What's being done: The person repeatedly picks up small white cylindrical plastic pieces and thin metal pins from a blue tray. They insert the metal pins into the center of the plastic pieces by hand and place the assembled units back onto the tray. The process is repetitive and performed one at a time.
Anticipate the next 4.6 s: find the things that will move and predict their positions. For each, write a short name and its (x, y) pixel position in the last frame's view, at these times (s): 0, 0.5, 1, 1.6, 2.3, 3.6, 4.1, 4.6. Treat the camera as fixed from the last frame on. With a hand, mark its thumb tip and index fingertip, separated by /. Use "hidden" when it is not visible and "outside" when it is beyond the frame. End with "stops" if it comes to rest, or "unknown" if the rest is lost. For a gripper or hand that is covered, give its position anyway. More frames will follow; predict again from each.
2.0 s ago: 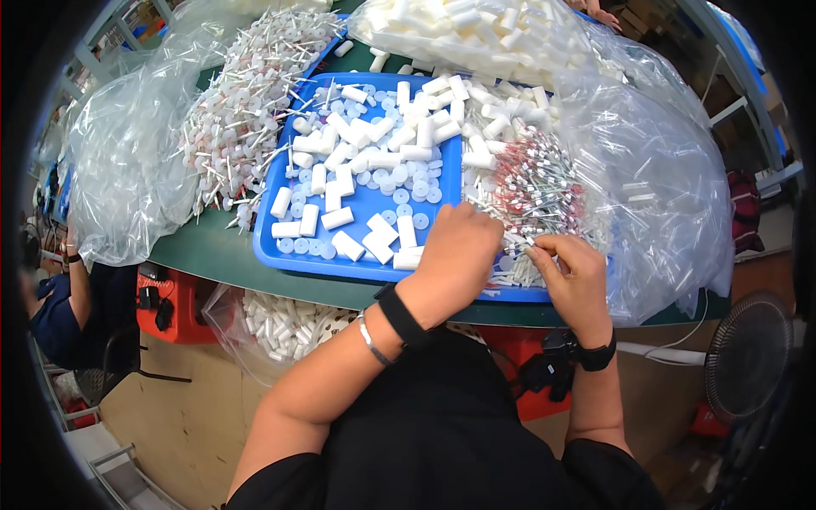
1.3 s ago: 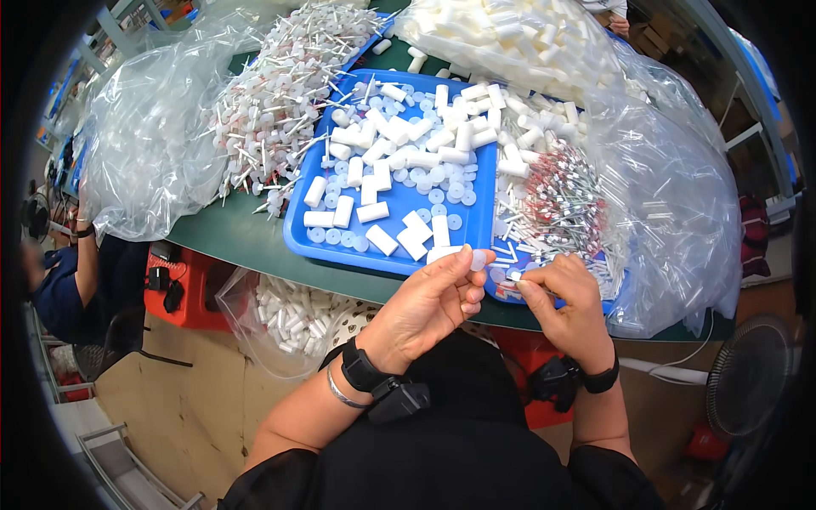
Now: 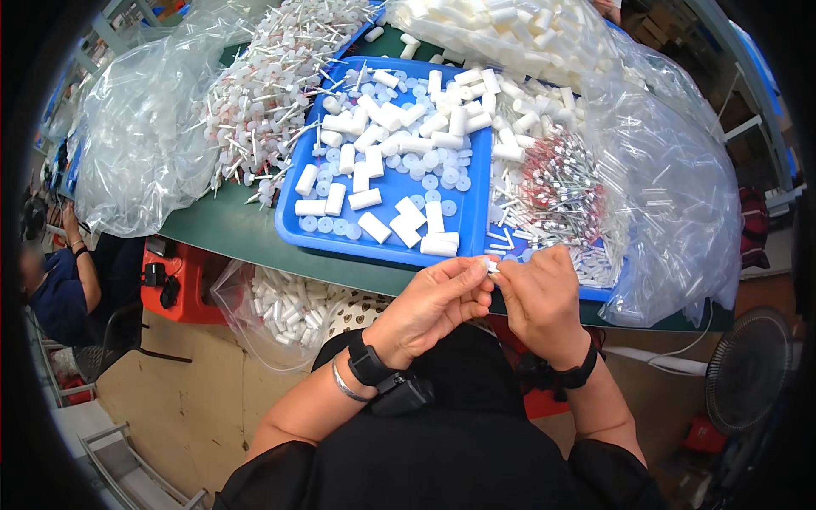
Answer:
translucent round plug: (485, 264) (461, 254) (445, 236) (447, 237) (432, 253) (428, 263) (457, 280) (439, 277)
thin white applicator stem: (493, 268) (485, 273) (474, 245) (474, 246) (445, 258) (447, 291) (465, 302) (479, 311)
white plastic cylinder: (433, 217) (433, 217) (433, 217) (433, 217) (433, 217) (456, 259) (472, 297) (457, 292)
left hand: (476, 263)/(494, 265) (451, 250)/(471, 252) (432, 232)/(453, 229) (430, 231)/(449, 230) (421, 258)/(439, 237) (419, 274)/(440, 255) (448, 284)/(461, 269) (451, 281)/(457, 276)
right hand: (498, 273)/(502, 271) (518, 235)/(524, 241) (511, 259)/(510, 247) (508, 259)/(509, 249) (456, 263)/(447, 265) (464, 259)/(448, 254) (483, 286)/(475, 282) (616, 231)/(609, 209)

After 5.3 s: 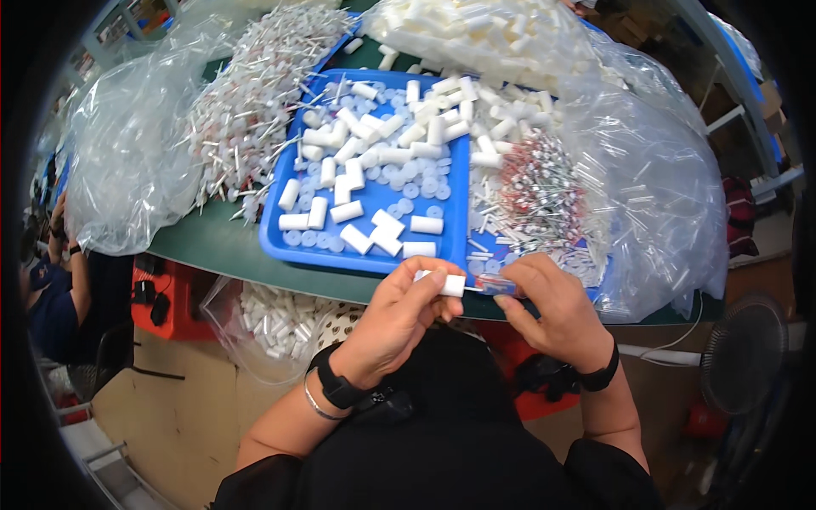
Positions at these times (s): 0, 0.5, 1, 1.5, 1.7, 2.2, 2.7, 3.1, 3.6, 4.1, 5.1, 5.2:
white plastic cylinder: (447, 284) (442, 298) (439, 288) (428, 288) (422, 291) (424, 284) (381, 304) hidden hidden hidden hidden hidden
clear plastic cap: (497, 286) (464, 301) hidden hidden hidden hidden hidden hidden hidden hidden hidden hidden
translucent round plug: hidden hidden hidden hidden hidden hidden hidden hidden hidden (436, 229) (442, 263) (442, 263)
left hand: (439, 268)/(454, 274) (451, 304)/(458, 269) (415, 267)/(451, 248) (402, 262)/(442, 253) (402, 267)/(444, 258) (391, 266)/(438, 248) (360, 274)/(406, 279) (251, 300)/(252, 294) (401, 219)/(412, 205) (434, 239)/(438, 218) (432, 260)/(444, 249) (434, 261)/(445, 250)
right hand: (506, 300)/(510, 274) (462, 308)/(458, 282) (441, 301)/(440, 272) (425, 301)/(428, 273) (424, 303)/(424, 276) (417, 294)/(417, 281) (380, 316)/(383, 301) (520, 254)/(516, 247) (531, 248)/(522, 243) (515, 246)/(512, 233) (496, 298)/(475, 277) (494, 299)/(474, 276)

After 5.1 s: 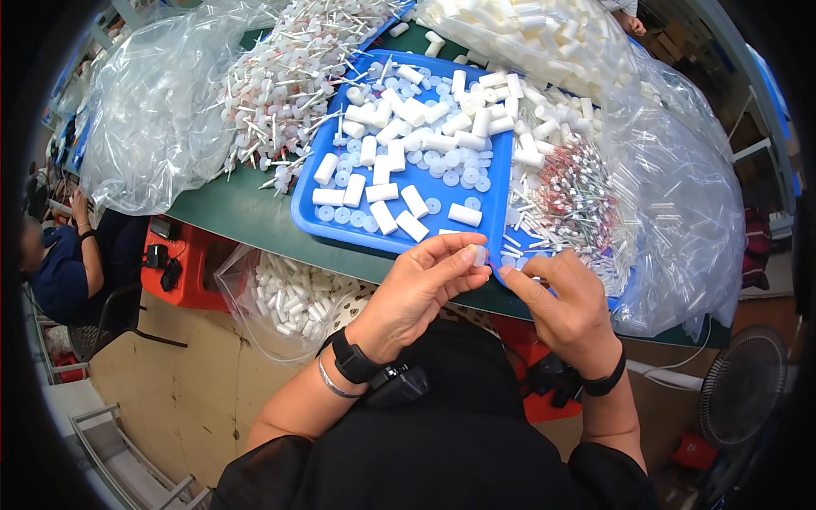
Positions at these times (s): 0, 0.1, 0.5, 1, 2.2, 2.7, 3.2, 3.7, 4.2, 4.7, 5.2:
translucent round plug: (478, 255) (479, 255) (494, 266) (469, 247) (463, 240) (476, 257) (420, 235) (458, 256) (474, 274) (470, 282) (457, 286)
thin white applicator stem: hidden hidden (506, 269) (494, 264) (488, 253) (486, 265) (445, 254) (473, 283) (494, 300) (505, 325) (503, 306)
white plastic cylinder: (465, 214) (465, 214) (465, 214) (465, 214) (465, 214) (465, 214) (459, 214) (481, 266) (481, 293) (488, 301) (482, 295)
left hand: (470, 251)/(481, 241) (472, 251)/(482, 242) (482, 264)/(498, 255) (461, 247)/(476, 243) (454, 239)/(467, 229) (465, 261)/(478, 245) (403, 233)/(426, 225) (446, 253)/(463, 245) (464, 270)/(478, 266) (479, 291)/(484, 272) (479, 286)/(486, 288)
right hand: (528, 296)/(513, 272) (527, 297)/(512, 271) (520, 284)/(518, 266) (523, 252)/(522, 244) (520, 270)/(517, 256) (494, 275)/(487, 253) (473, 218)/(472, 211) (490, 262)/(466, 248) (489, 289)/(480, 269) (587, 261)/(588, 252) (630, 246)/(646, 228)

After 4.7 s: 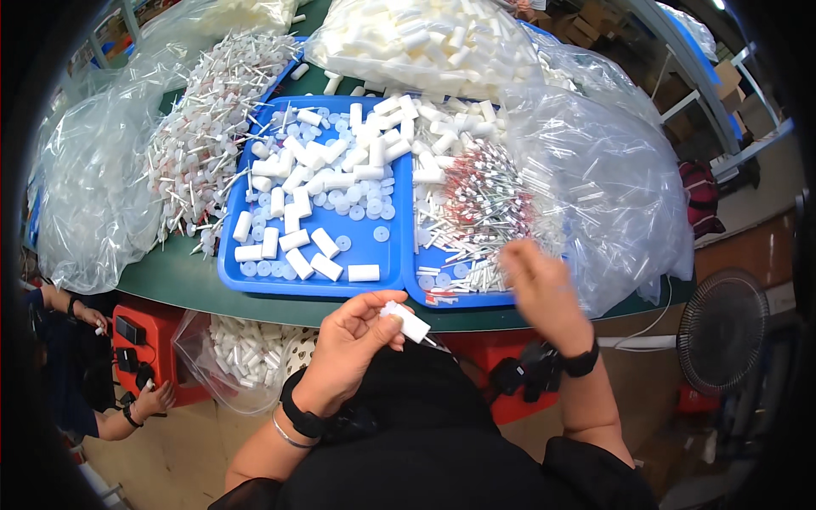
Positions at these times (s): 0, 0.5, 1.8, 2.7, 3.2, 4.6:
thin white applicator stem: (432, 343) (424, 326) hidden hidden hidden hidden
white plastic cylinder: (409, 324) (400, 320) (394, 313) (377, 308) (370, 315) hidden
translucent round plug: (343, 242) (343, 242) (343, 242) (343, 242) (343, 242) (360, 236)
left hand: (397, 317)/(402, 297) (396, 312)/(406, 312) (377, 298)/(400, 265) (347, 296)/(386, 265) (348, 293)/(390, 279) (369, 251)/(366, 227)
right hand: (507, 263)/(507, 254) (556, 236)/(569, 215) (388, 326)/(385, 299) (375, 321)/(372, 298) (367, 325)/(370, 321) (463, 262)/(463, 250)

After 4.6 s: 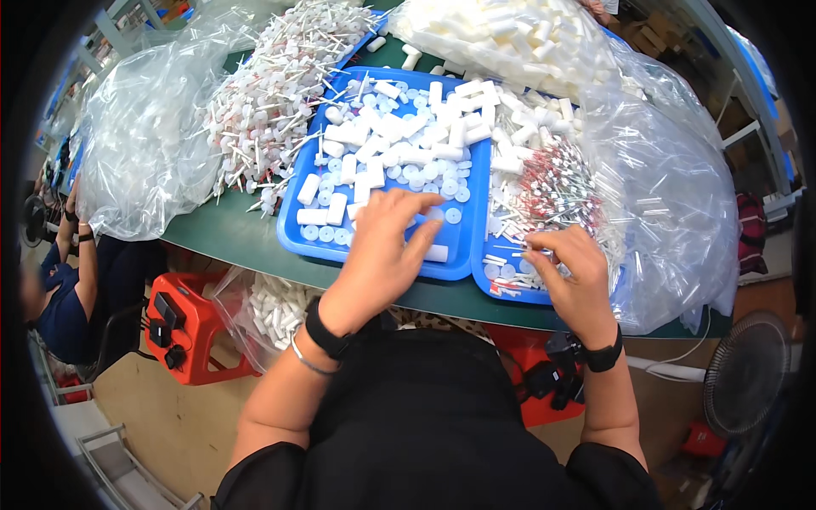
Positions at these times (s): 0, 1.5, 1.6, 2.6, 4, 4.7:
translucent round plug: (435, 214) (442, 269) (442, 269) (436, 252) (403, 256) (421, 255)
thin white applicator stem: hidden (473, 287) (473, 287) (467, 265) (431, 267) (450, 276)
white plastic cylinder: (396, 215) (396, 215) (396, 215) (396, 215) (396, 215) (434, 259)
left hand: (442, 231)/(441, 206) (432, 265)/(453, 266) (431, 264)/(452, 266) (421, 249)/(440, 241) (396, 258)/(417, 249) (420, 253)/(442, 233)
right hand: (533, 256)/(536, 244) (506, 250)/(505, 244) (511, 244)/(510, 239) (504, 276)/(503, 270) (443, 247)/(452, 239) (454, 247)/(440, 244)

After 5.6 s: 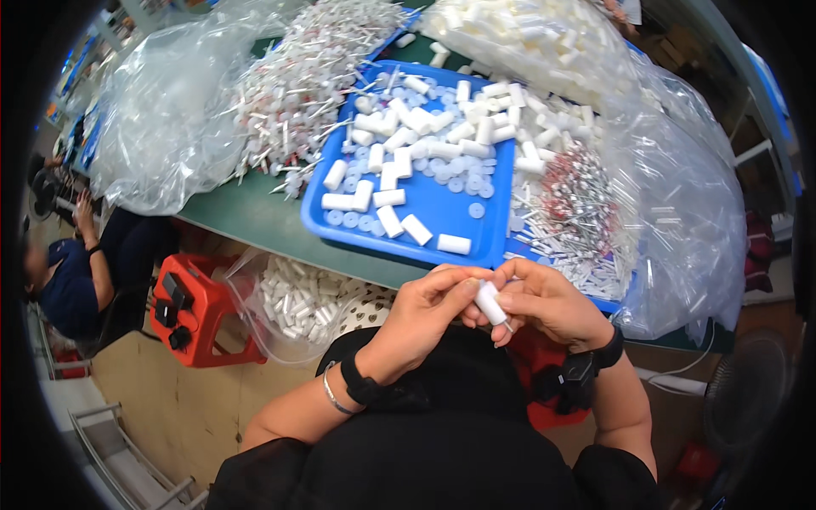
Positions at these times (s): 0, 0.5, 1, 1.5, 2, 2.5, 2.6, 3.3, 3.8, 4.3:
translucent round plug: (482, 286) (453, 281) (452, 276) (444, 270) (447, 280) hidden hidden hidden hidden hidden
thin white applicator stem: (507, 326) (493, 312) (495, 299) (495, 283) (492, 279) hidden hidden hidden hidden hidden
white plastic cylinder: (491, 303) (476, 296) (477, 289) (474, 278) (469, 278) (487, 289) (480, 285) (470, 282) (466, 275) (454, 278)
left hand: (471, 282)/(487, 275) (472, 283)/(476, 282) (470, 269)/(479, 282) (463, 260)/(473, 264) (472, 277)/(474, 272) (474, 269)/(504, 250) (462, 257)/(497, 246) (452, 254)/(491, 244) (435, 249)/(485, 238) (423, 251)/(463, 238)
right hand: (501, 296)/(495, 288) (624, 267)/(626, 262) (617, 285)/(621, 269) (513, 310)/(516, 282) (492, 297)/(499, 273) (473, 305)/(479, 278) (474, 298)/(482, 271) (465, 294)/(473, 268) (459, 285)/(468, 265) (466, 264)/(446, 286)

